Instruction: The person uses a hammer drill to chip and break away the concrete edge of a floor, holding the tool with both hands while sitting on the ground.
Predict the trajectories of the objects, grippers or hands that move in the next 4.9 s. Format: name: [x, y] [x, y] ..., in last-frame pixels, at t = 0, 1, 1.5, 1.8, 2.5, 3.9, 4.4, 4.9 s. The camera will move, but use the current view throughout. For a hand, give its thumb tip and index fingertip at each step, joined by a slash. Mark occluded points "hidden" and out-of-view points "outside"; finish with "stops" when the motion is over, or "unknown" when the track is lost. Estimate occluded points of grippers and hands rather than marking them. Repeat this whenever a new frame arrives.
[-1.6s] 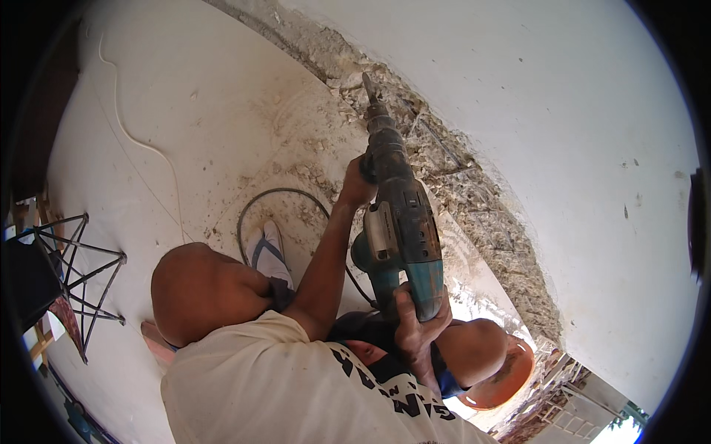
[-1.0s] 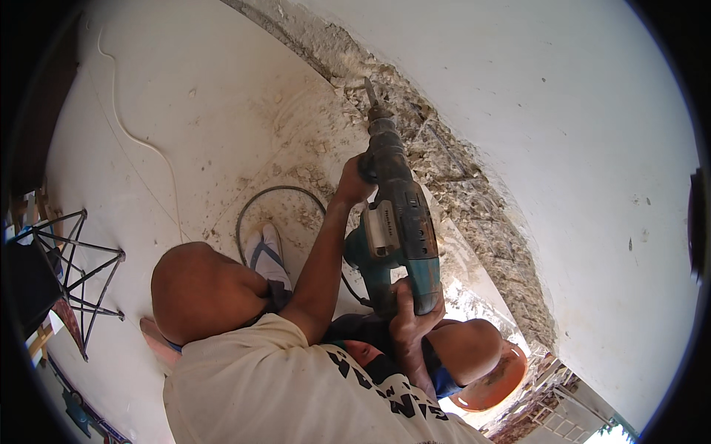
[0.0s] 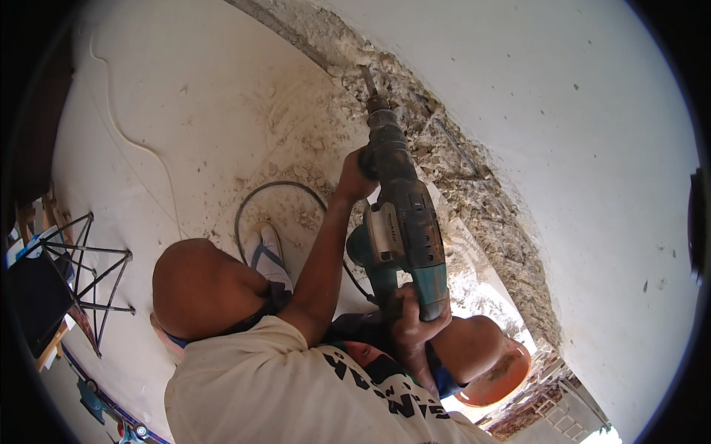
teal and black hammer drill: [403, 219] [411, 212] [414, 209] [415, 205] [416, 197] [405, 230] [386, 207] [406, 197]
left hand: [388, 168]/[385, 153] [391, 165]/[384, 153] [392, 165]/[383, 153] [389, 162]/[380, 152] [384, 155]/[374, 150] [386, 169]/[384, 158] [377, 150]/[379, 140] [386, 150]/[384, 137]
right hand: [407, 291]/[417, 288] [430, 281]/[423, 280] [434, 275]/[428, 275] [437, 271]/[431, 268] [444, 256]/[437, 256] [403, 326]/[409, 318] [383, 291]/[390, 286] [422, 285]/[418, 282]

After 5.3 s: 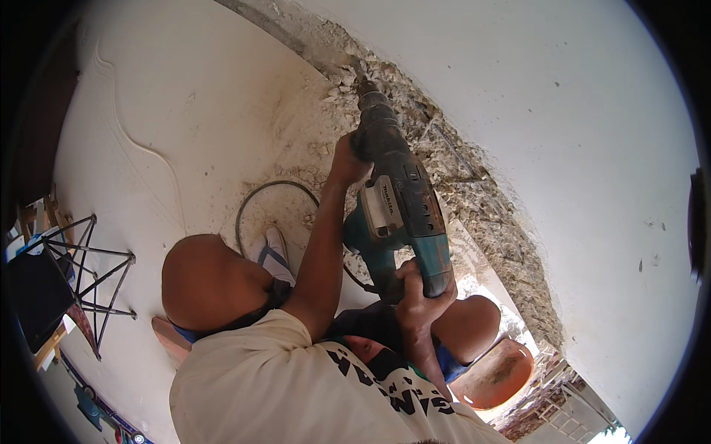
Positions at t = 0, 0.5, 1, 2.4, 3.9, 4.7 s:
teal and black hammer drill: [400, 196] [388, 193] [394, 189] [403, 176] [403, 163] [390, 166]
left hand: [377, 156]/[375, 146] [373, 154]/[370, 142] [375, 150]/[370, 137] [375, 144]/[367, 138] [372, 136]/[362, 132] [365, 134]/[357, 128]
right hand: [409, 273]/[414, 270] [400, 267]/[407, 262] [418, 258]/[413, 256] [436, 239]/[429, 237] [441, 216]/[436, 215] [414, 221]/[407, 220]

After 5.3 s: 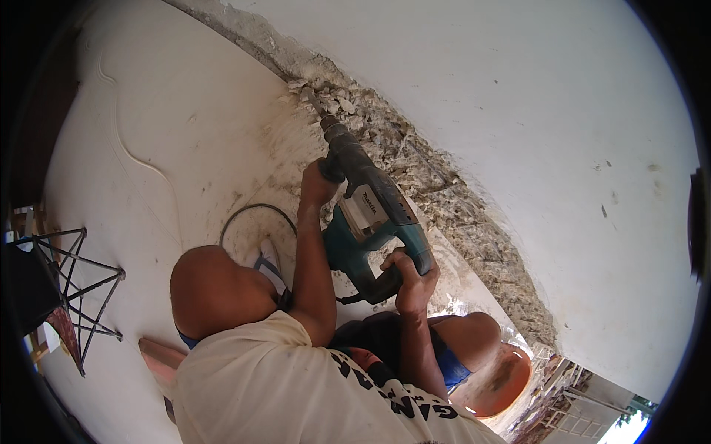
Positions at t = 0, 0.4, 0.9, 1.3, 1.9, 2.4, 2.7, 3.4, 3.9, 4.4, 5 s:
teal and black hammer drill: [370, 204] [393, 217] [375, 211] [369, 190] [377, 196] [373, 213] [360, 216] [372, 212] [354, 199] [325, 205] [316, 200]
left hand: [342, 174]/[334, 167] [370, 186]/[364, 178] [362, 172]/[365, 166] [356, 165]/[355, 158] [357, 168]/[351, 164] [349, 180]/[342, 172] [333, 179]/[325, 172] [349, 178]/[345, 167] [348, 165]/[346, 156] [341, 165]/[342, 156] [339, 158]/[340, 150]
right hand: [400, 254]/[397, 251] [407, 283]/[406, 276] [378, 267]/[386, 264] [374, 242]/[386, 237] [392, 241]/[393, 240] [394, 268]/[394, 262] [388, 272]/[388, 266] [388, 311]/[398, 289] [336, 292]/[355, 269] [268, 293]/[305, 273] [264, 265]/[290, 250]

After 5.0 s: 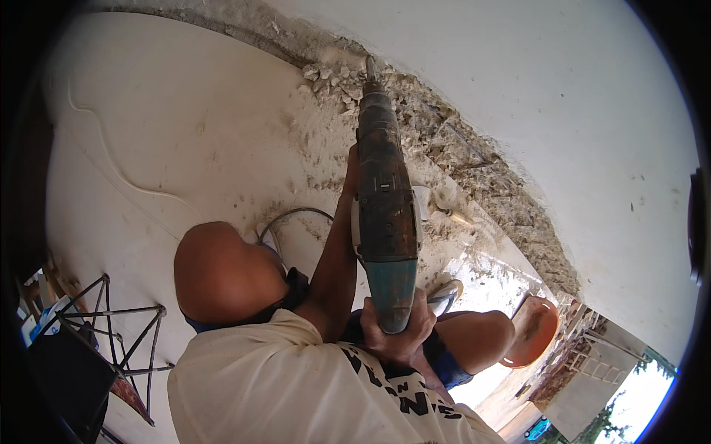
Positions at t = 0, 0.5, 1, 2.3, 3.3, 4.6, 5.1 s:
teal and black hammer drill: [386, 206] [395, 201] [400, 167] [413, 243] [411, 228] [392, 190] [416, 224]
left hand: [386, 148]/[385, 138] [384, 143]/[382, 133] [374, 136]/[368, 124] [410, 173]/[411, 157] [405, 169]/[403, 153] [368, 152]/[359, 139] [394, 172]/[388, 158]
right hand: [366, 297]/[391, 278] [380, 287]/[414, 263] [419, 227]/[424, 223] [399, 330]/[428, 310] [401, 305]/[426, 298] [420, 245]/[415, 243] [432, 294]/[433, 283]

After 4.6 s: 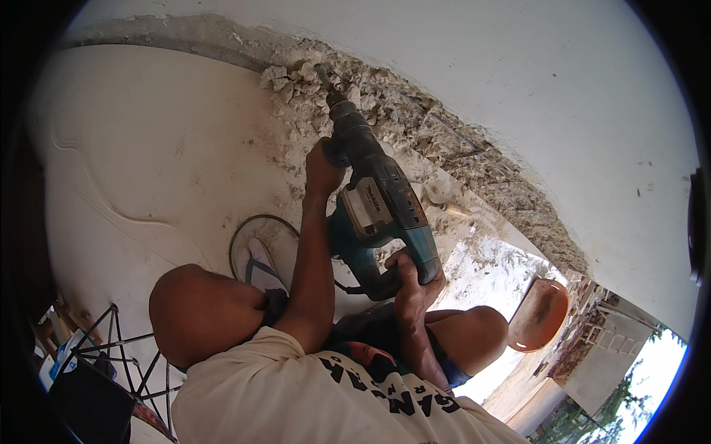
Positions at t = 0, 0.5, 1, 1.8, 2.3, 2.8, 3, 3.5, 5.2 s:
teal and black hammer drill: [377, 198] [404, 232] [426, 280] [417, 255] [429, 257] [433, 256] [437, 252] [428, 228] [378, 196]
left hand: [350, 156]/[340, 144] [379, 176]/[371, 162] [419, 210]/[411, 192] [413, 195]/[408, 177] [411, 195]/[403, 181] [400, 195]/[395, 181] [401, 194]/[396, 179] [395, 174]/[384, 157] [357, 139]/[351, 126]
right hand: [408, 258]/[404, 255] [424, 308]/[425, 295] [426, 356]/[436, 343] [418, 332]/[432, 324] [442, 326]/[436, 319] [448, 322]/[444, 311] [456, 315]/[453, 305] [450, 290]/[443, 284] [389, 288]/[402, 282]

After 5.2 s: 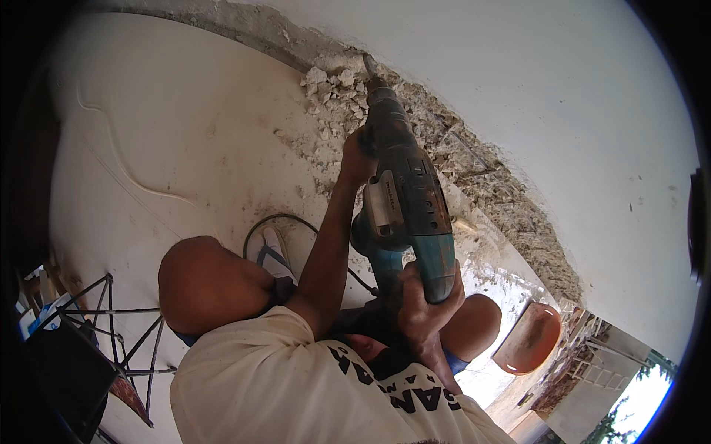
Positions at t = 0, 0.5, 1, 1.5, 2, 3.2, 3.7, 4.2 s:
teal and black hammer drill: [402, 194] [414, 190] [413, 178] [420, 175] [421, 167] [431, 170] stops
right hand: [412, 271]/[423, 267] [437, 256]/[447, 260] [439, 245]/[447, 246] [453, 232]/[455, 230] [453, 228]/[455, 223] [472, 223]/[465, 218] [473, 215]/[465, 215] [470, 220]/[466, 213]

